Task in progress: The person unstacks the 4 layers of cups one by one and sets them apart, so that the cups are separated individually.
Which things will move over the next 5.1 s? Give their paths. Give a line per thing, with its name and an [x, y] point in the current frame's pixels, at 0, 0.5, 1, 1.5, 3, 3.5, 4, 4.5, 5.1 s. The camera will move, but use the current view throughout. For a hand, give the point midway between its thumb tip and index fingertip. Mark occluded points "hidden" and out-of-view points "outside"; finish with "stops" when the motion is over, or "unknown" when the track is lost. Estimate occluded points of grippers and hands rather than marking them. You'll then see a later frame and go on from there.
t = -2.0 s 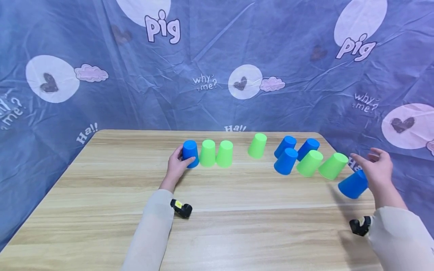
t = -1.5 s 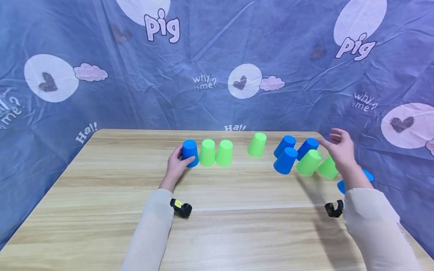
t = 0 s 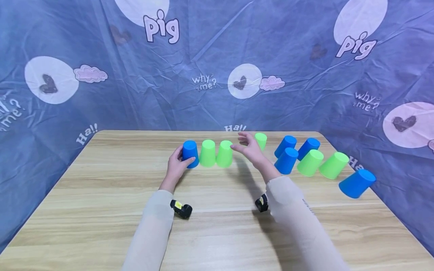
green plastic cup: [224, 154] [224, 154] [224, 154] [224, 154] [234, 147] [256, 146] [286, 147] [313, 153] [327, 168]
right hand: [240, 139] [229, 145] [229, 146] [229, 147] [239, 141] [264, 137] [296, 141] [324, 146] [340, 162]

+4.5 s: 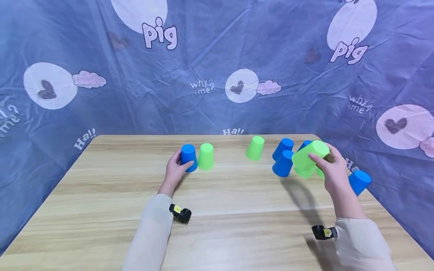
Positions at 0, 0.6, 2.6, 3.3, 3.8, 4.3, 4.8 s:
green plastic cup: [309, 156] [323, 170] [317, 182] stops
right hand: [320, 149] [335, 163] [332, 172] [331, 150] [311, 135] [272, 132] [247, 136]

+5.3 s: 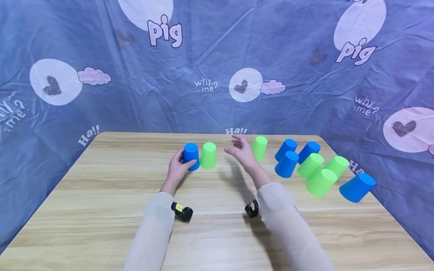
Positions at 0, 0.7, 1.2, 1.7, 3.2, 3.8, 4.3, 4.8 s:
green plastic cup: [209, 155] [209, 155] [209, 155] [208, 156] [228, 150] [253, 154] [266, 162] [273, 166]
right hand: [232, 142] [215, 149] [214, 150] [212, 150] [235, 143] [261, 148] [275, 155] [282, 160]

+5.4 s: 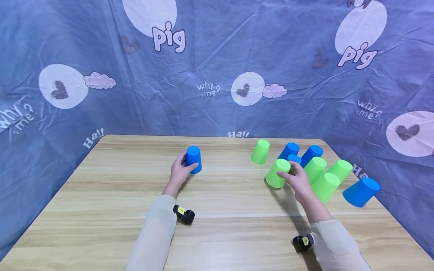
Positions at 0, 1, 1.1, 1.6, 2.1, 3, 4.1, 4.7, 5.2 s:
green plastic cup: [277, 174] [281, 179] [281, 179] [281, 180] [283, 181] [289, 183] stops
right hand: [287, 167] [291, 174] [291, 174] [293, 175] [295, 176] [302, 177] [290, 144] [260, 137] [232, 141]

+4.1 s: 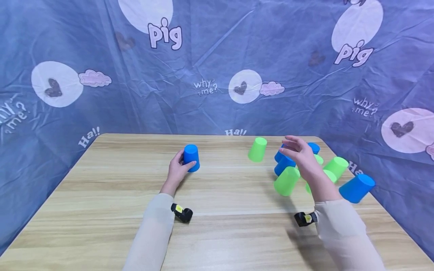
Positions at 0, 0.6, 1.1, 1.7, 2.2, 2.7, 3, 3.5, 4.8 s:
blue plastic cup: [191, 158] [191, 158] [191, 158] [191, 158] [191, 158] [192, 158] [192, 157] [191, 158] [216, 145]
right hand: [288, 142] [258, 135] [230, 139] [207, 148] [199, 151] [195, 153] [195, 153] [194, 153] [221, 140]

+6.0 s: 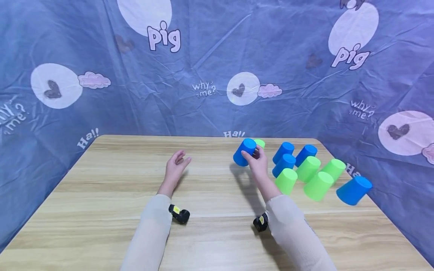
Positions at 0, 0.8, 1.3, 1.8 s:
blue plastic cup: [244, 152] [253, 160] [255, 163] hidden
left hand: [189, 155] [182, 142] [175, 138] unknown
right hand: [253, 148] [262, 154] [265, 157] unknown

